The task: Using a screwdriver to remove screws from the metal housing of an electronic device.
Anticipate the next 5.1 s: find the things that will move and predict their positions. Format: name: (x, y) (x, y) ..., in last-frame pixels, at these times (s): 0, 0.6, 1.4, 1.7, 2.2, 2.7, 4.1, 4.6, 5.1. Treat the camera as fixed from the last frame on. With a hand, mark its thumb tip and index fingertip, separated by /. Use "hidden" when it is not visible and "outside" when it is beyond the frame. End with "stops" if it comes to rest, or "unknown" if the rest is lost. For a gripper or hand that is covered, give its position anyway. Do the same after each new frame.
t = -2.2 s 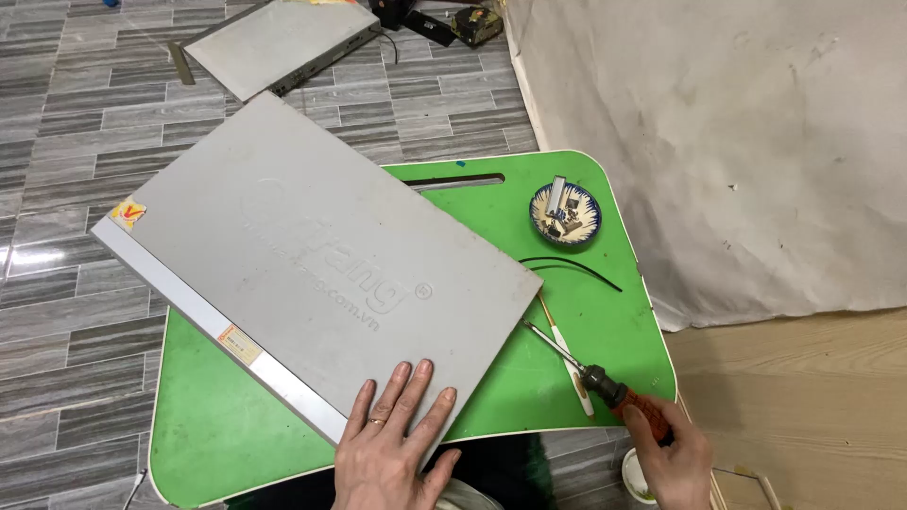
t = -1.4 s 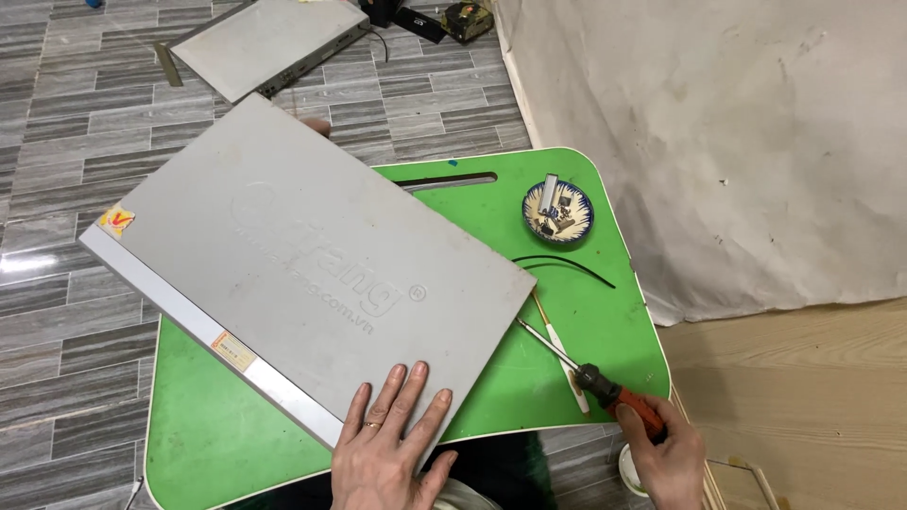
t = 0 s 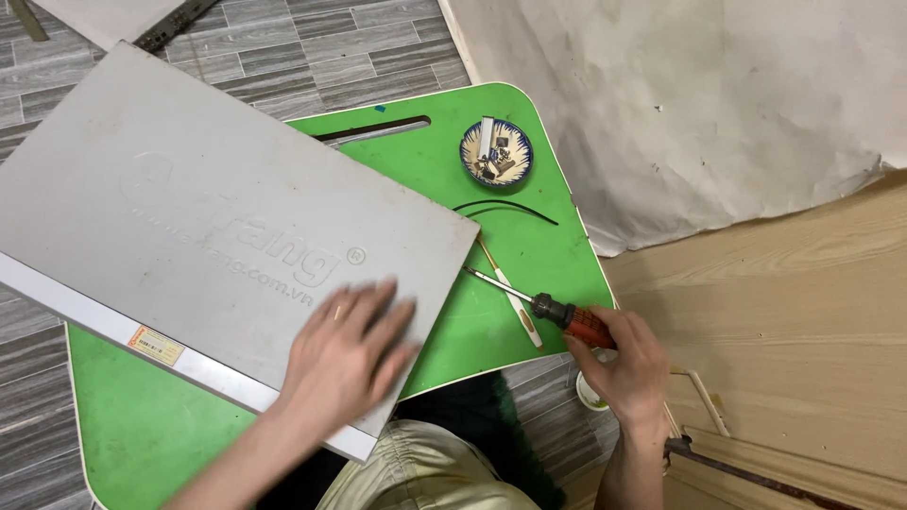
left hand: (417, 342)/(409, 299) (444, 265)/(457, 222) stops
right hand: (571, 343)/(592, 308) (561, 320)/(572, 296) (568, 314)/(566, 314) (567, 334)/(581, 302) (566, 332)/(578, 300) (571, 324)/(566, 319) (570, 337)/(578, 297) (579, 310)/(568, 322) (580, 309)/(566, 317)

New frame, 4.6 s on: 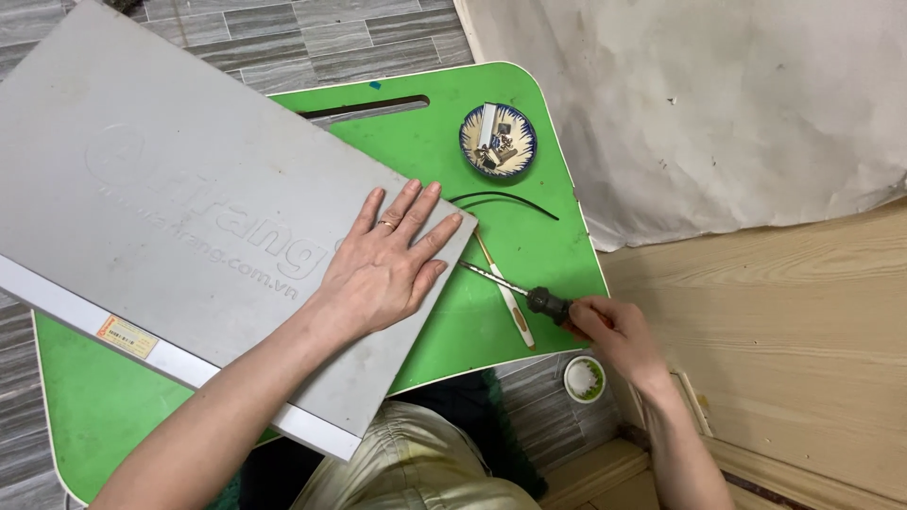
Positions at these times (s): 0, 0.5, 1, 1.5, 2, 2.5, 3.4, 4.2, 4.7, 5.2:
grey metal Arirang player: (183, 221) (183, 221) (183, 221) (183, 221) (183, 221) (183, 221) (183, 221) (169, 281) (228, 269) (221, 280)
orange and black screwdriver: (543, 302) (541, 300) (545, 299) (544, 298) (545, 300) (543, 303) (563, 314) (538, 200) (424, 148) (400, 152)
left hand: (442, 265)/(456, 219) (441, 262)/(456, 216) (443, 261)/(457, 215) (443, 262)/(456, 216) (443, 263)/(459, 219) (444, 264)/(458, 217) (445, 263)/(457, 214) (153, 449)/(139, 401) (187, 426)/(213, 389) (227, 385)/(225, 380)
right hand: (577, 308)/(564, 319) (578, 306)/(563, 313) (577, 316)/(578, 307) (562, 321)/(576, 300) (563, 328)/(579, 300) (559, 333)/(569, 299) (591, 342)/(588, 345) (530, 257)/(524, 230) (435, 180)/(434, 181) (413, 180)/(423, 179)

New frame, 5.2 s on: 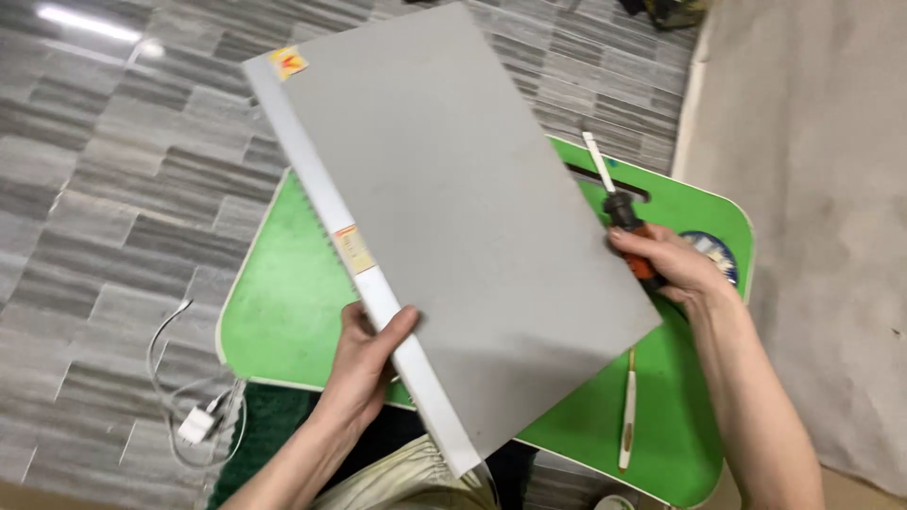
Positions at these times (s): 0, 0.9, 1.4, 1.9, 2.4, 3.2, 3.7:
grey metal Arirang player: (453, 234) (450, 211) (431, 230) (452, 217) (447, 204) (444, 213) (456, 220)
orange and black screwdriver: (619, 210) (695, 304) (614, 387) (590, 380) (576, 366) (525, 358) (569, 385)
left hand: (412, 318)/(384, 307) (305, 279)/(305, 274) (335, 239)/(312, 219) (399, 222)/(368, 207) (394, 190)/(358, 185) (363, 399)/(389, 394) (408, 442)/(413, 418)
right hand: (617, 238)/(622, 242) (642, 370)/(639, 338) (562, 416)/(578, 401) (556, 409)/(567, 391) (544, 407)/(541, 370) (493, 414)/(497, 381) (532, 441)/(542, 409)

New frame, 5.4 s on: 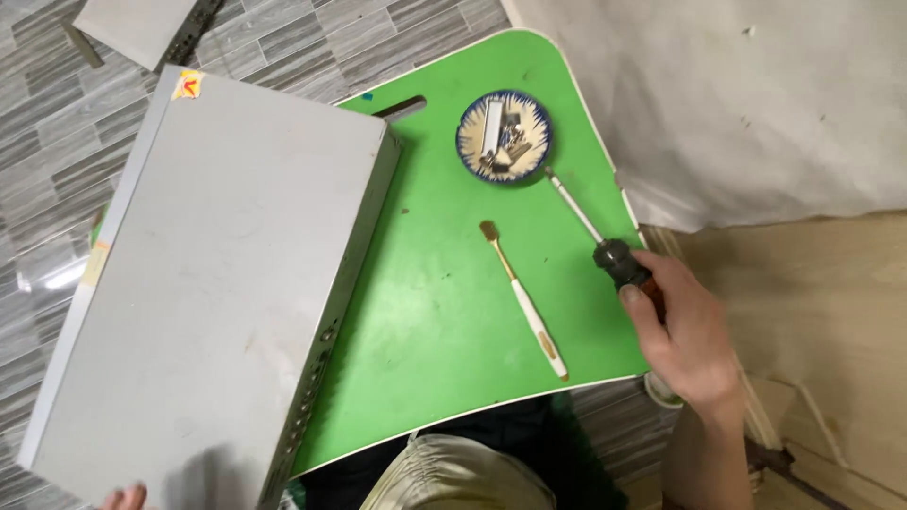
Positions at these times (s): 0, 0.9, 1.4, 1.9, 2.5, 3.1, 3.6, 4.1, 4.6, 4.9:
grey metal Arirang player: (206, 305) (207, 267) stops
orange and black screwdriver: (611, 256) (589, 24) (587, 30) (585, 34) (582, 36) (580, 44) (560, 258) (520, 347) (511, 347) (510, 348)
left hand: (167, 498)/(169, 476) (491, 130)/(499, 126) (494, 123)/(493, 121) (518, 154)/(514, 148) (519, 145)/(513, 147) (512, 156)/(508, 155) (352, 290)/(358, 290) (360, 312)/(367, 297) (373, 312)/(381, 297) (374, 313)/(381, 298)
right hand: (633, 297)/(629, 261) (581, 56)/(598, 45) (580, 61)/(594, 50) (579, 69)/(593, 57) (574, 71)/(588, 58) (575, 76)/(593, 62) (595, 300)/(589, 230) (552, 388)/(544, 332) (543, 384)/(531, 329) (544, 385)/(531, 333)

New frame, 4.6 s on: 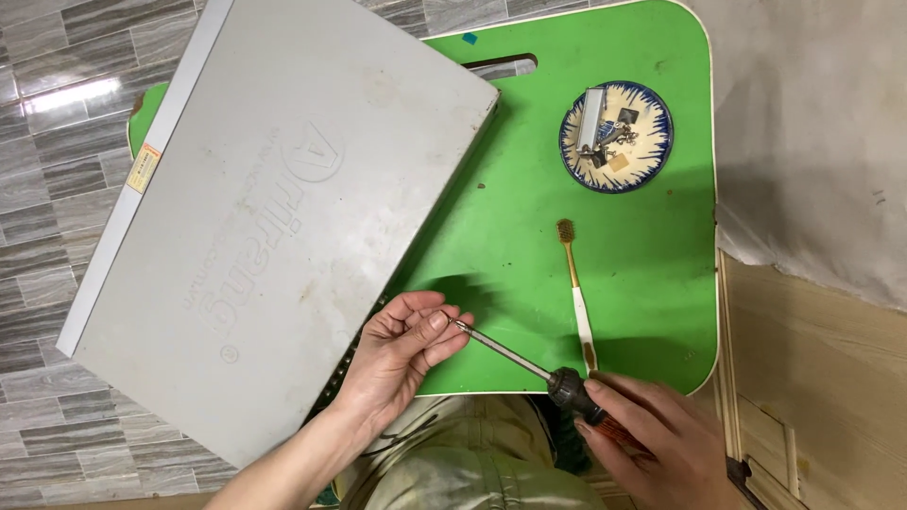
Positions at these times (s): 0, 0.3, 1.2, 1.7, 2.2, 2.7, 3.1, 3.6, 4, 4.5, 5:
orange and black screwdriver: (565, 387) (563, 386) (552, 380) (546, 371) (531, 321) (526, 316) (521, 312) (523, 316) (529, 314) (528, 320) (530, 327)
small metal screw: (452, 320) (451, 322) (447, 314) (442, 300) (431, 251) (425, 249) (421, 247) (419, 250) (424, 251) (424, 258) (429, 262)
left hand: (436, 319)/(443, 299) (436, 321)/(443, 301) (436, 315)/(437, 295) (433, 344)/(439, 296) (409, 253)/(403, 190) (410, 250)/(407, 190) (408, 250)/(405, 189) (407, 250)/(405, 188) (410, 255)/(407, 191) (406, 265)/(403, 200) (409, 267)/(408, 203)
right hand: (587, 428)/(591, 383) (588, 428)/(590, 385) (568, 405)/(577, 370) (561, 402)/(571, 362) (549, 354)/(557, 311) (545, 350)/(551, 308) (541, 346)/(547, 304) (544, 360)/(559, 307) (554, 348)/(572, 303) (564, 357)/(581, 315) (572, 362)/(578, 324)

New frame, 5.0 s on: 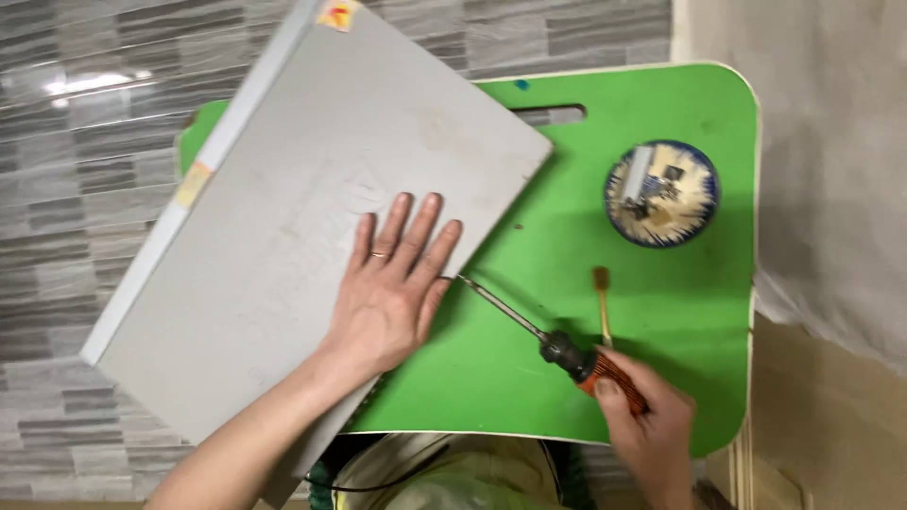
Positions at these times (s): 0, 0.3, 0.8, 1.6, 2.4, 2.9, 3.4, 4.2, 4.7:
orange and black screwdriver: (557, 347) (561, 333) (558, 336) (558, 335) (565, 334) (564, 342) (573, 337) stops
right hand: (599, 385)/(606, 347) (611, 391)/(627, 350) (618, 381)/(610, 355) (604, 391)/(610, 358) (601, 373)/(636, 339) (615, 395)/(627, 369) (636, 377)/(627, 348) (626, 393)/(616, 366) (623, 397)/(617, 367)

